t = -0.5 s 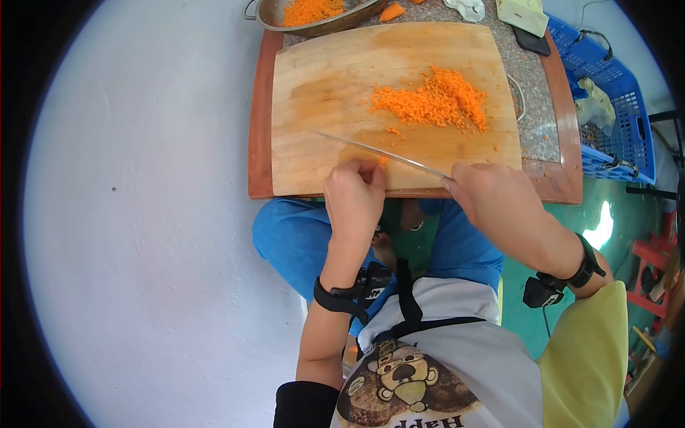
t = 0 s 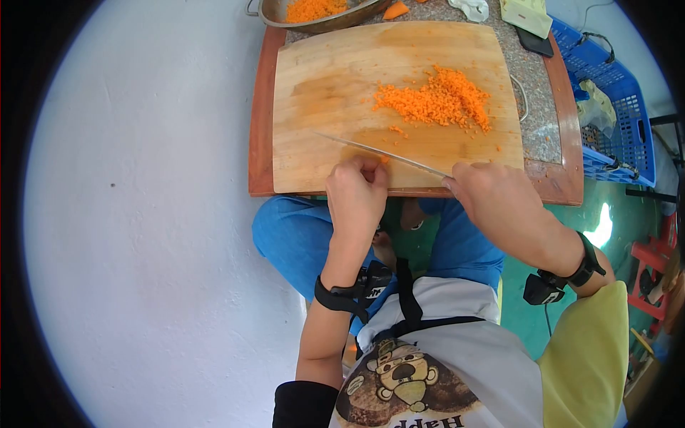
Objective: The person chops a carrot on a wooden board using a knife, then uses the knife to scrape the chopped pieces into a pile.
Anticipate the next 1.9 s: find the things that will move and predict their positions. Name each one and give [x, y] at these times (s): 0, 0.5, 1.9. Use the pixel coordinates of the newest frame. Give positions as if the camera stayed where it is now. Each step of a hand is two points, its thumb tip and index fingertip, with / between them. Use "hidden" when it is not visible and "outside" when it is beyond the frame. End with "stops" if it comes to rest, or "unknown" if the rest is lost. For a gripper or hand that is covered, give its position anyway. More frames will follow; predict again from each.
right hand: [469, 193]/[468, 189] [454, 187]/[457, 182] [453, 178]/[468, 181]

